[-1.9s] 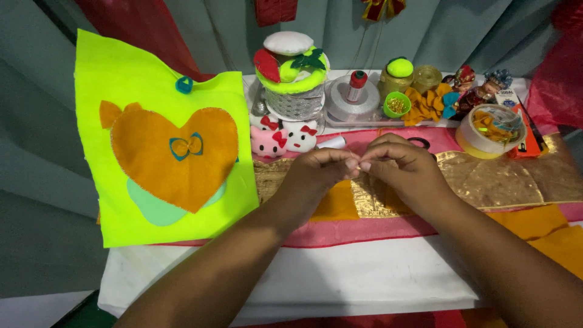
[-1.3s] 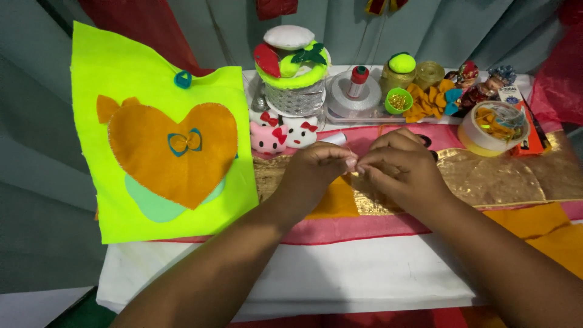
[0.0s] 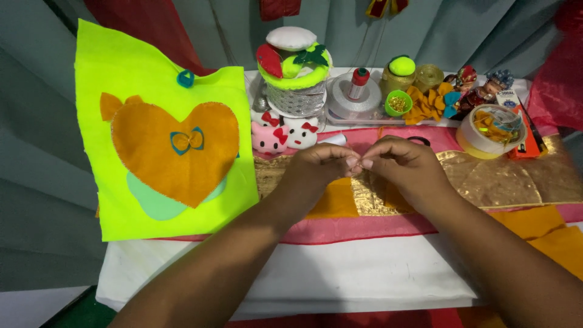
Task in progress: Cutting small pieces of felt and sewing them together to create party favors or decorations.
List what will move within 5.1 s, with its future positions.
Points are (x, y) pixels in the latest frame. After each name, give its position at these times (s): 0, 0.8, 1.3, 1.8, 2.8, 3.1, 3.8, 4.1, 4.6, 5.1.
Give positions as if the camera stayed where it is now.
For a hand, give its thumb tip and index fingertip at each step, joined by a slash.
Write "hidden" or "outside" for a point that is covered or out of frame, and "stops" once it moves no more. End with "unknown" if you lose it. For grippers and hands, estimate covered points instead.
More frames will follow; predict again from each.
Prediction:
white thread with sewing needle: (361, 165) (357, 171) (367, 179) (361, 170) (362, 165) (367, 163) (367, 171) stops
left hand: (357, 160)/(362, 155) (353, 167)/(358, 160) (361, 178)/(367, 172) (349, 173)/(357, 165) (353, 179)/(358, 177) (358, 180)/(359, 174) (358, 163)/(365, 155) (356, 164)/(362, 157) (354, 156)/(359, 166) (353, 166)/(360, 165)
right hand: (364, 165)/(361, 160) (363, 180)/(362, 174) (362, 192)/(360, 183) (365, 190)/(362, 181) (362, 176)/(362, 169) (376, 163)/(374, 159) (372, 165)/(375, 168) (374, 164)/(375, 168) (375, 164)/(376, 170) (373, 168)/(371, 168)

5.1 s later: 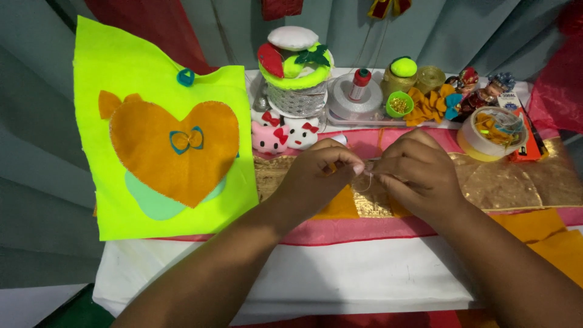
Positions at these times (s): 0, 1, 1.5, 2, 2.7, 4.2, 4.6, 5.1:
white thread with sewing needle: (368, 174) (363, 150) (362, 154) (359, 156) (360, 174) (366, 169) (371, 170) (363, 164)
left hand: (355, 167)/(362, 166) (338, 145)/(344, 152) (336, 141)/(342, 147) (332, 145)/(339, 149) (344, 156)/(345, 158) (353, 163)/(356, 157) (364, 177)/(366, 176) (351, 160)/(356, 160)
right hand: (374, 170)/(372, 170) (375, 156)/(371, 156) (375, 162)/(372, 163) (372, 166)/(366, 168) (369, 178)/(365, 184) (381, 165)/(378, 163) (371, 164)/(370, 159) (369, 160)/(365, 156)

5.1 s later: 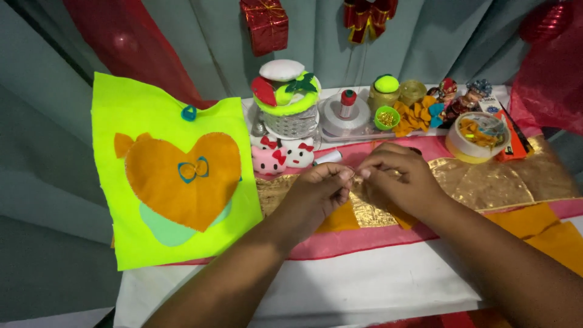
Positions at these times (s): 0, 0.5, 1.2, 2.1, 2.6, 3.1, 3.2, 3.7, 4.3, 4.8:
white thread with sewing needle: (357, 176) (355, 179) (350, 182) (349, 184) (354, 185) (355, 183) (355, 185) (354, 182) (348, 175) (357, 183)
left hand: (346, 173)/(351, 173) (347, 174)/(352, 173) (342, 172)/(347, 173) (344, 180)/(348, 175) (348, 179)/(352, 176) (352, 179)/(355, 178) (351, 179)/(355, 178) (345, 178)/(352, 172) (333, 172)/(334, 163) (347, 178)/(352, 174)
right hand: (362, 172)/(358, 168) (359, 178)/(356, 173) (354, 178)/(352, 178) (354, 189)/(351, 183) (358, 192)/(356, 184) (359, 190)/(357, 184) (359, 190)/(357, 181) (360, 192)/(359, 188) (364, 185)/(362, 182) (361, 181)/(360, 174)

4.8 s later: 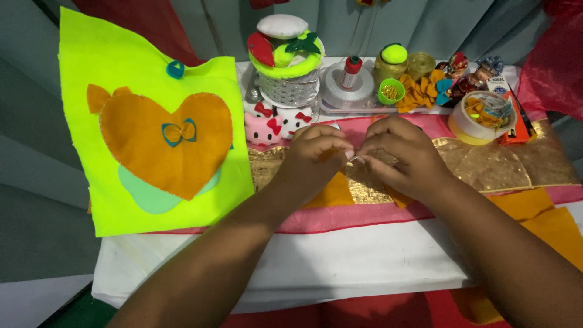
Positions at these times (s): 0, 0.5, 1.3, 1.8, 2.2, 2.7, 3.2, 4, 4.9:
white thread with sewing needle: (355, 159) (358, 156) (356, 153) (355, 153) (359, 154) (354, 156) (347, 142) (356, 131) (359, 157)
left hand: (345, 153)/(350, 149) (348, 155)/(355, 147) (347, 151)/(355, 151) (349, 149)/(357, 153) (356, 162)/(358, 156) (348, 152)/(354, 160) (337, 142)/(340, 147) (328, 128)/(337, 134) (353, 155)/(362, 146)
right hand: (361, 157)/(360, 149) (362, 154)/(363, 147) (362, 149)/(364, 144) (362, 149)/(362, 144) (362, 149)/(363, 146) (360, 151)/(356, 147) (356, 152)/(348, 152) (377, 134)/(373, 135) (366, 148)/(359, 153)

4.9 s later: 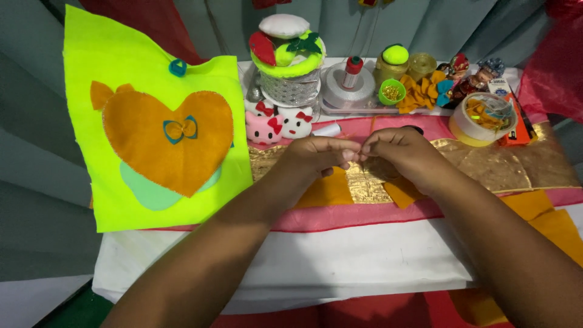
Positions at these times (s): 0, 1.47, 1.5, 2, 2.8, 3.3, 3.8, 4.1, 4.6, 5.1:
white thread with sewing needle: (359, 157) (357, 156) (357, 156) (353, 157) (346, 155) (350, 163) (350, 157) (353, 157) (355, 157) (357, 156)
left hand: (354, 155)/(362, 146) (351, 154)/(355, 148) (351, 153)/(355, 148) (347, 150)/(349, 147) (342, 153)/(342, 134) (338, 153)/(339, 133) (343, 142)/(346, 140) (346, 150)/(353, 149) (353, 155)/(359, 155) (352, 157)/(360, 155)
right hand: (366, 148)/(359, 153) (361, 154)/(358, 147) (361, 154)/(359, 148) (355, 156)/(357, 152) (353, 162)/(350, 151) (355, 162)/(354, 159) (357, 160)/(357, 156) (361, 153)/(357, 149) stops

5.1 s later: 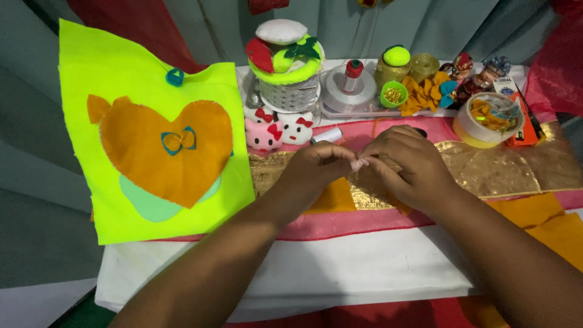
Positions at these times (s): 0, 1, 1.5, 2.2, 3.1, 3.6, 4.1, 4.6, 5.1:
white thread with sewing needle: (360, 163) (361, 142) (352, 154) (351, 166) (353, 156) stops
left hand: (354, 164)/(363, 161) (336, 153)/(341, 151) (340, 155)/(344, 156) (349, 153)/(354, 170) (351, 153)/(351, 160) (349, 152)/(354, 157) (350, 152)/(354, 158) (347, 155)/(354, 160) (346, 154)/(350, 161)
right hand: (363, 159)/(361, 156) (382, 135)/(383, 149) (374, 147)/(378, 123) (358, 169)/(353, 164) (356, 159)/(353, 154) (355, 156)/(353, 151) (359, 154)/(353, 149) (361, 158)/(355, 152) (359, 159)/(351, 150)

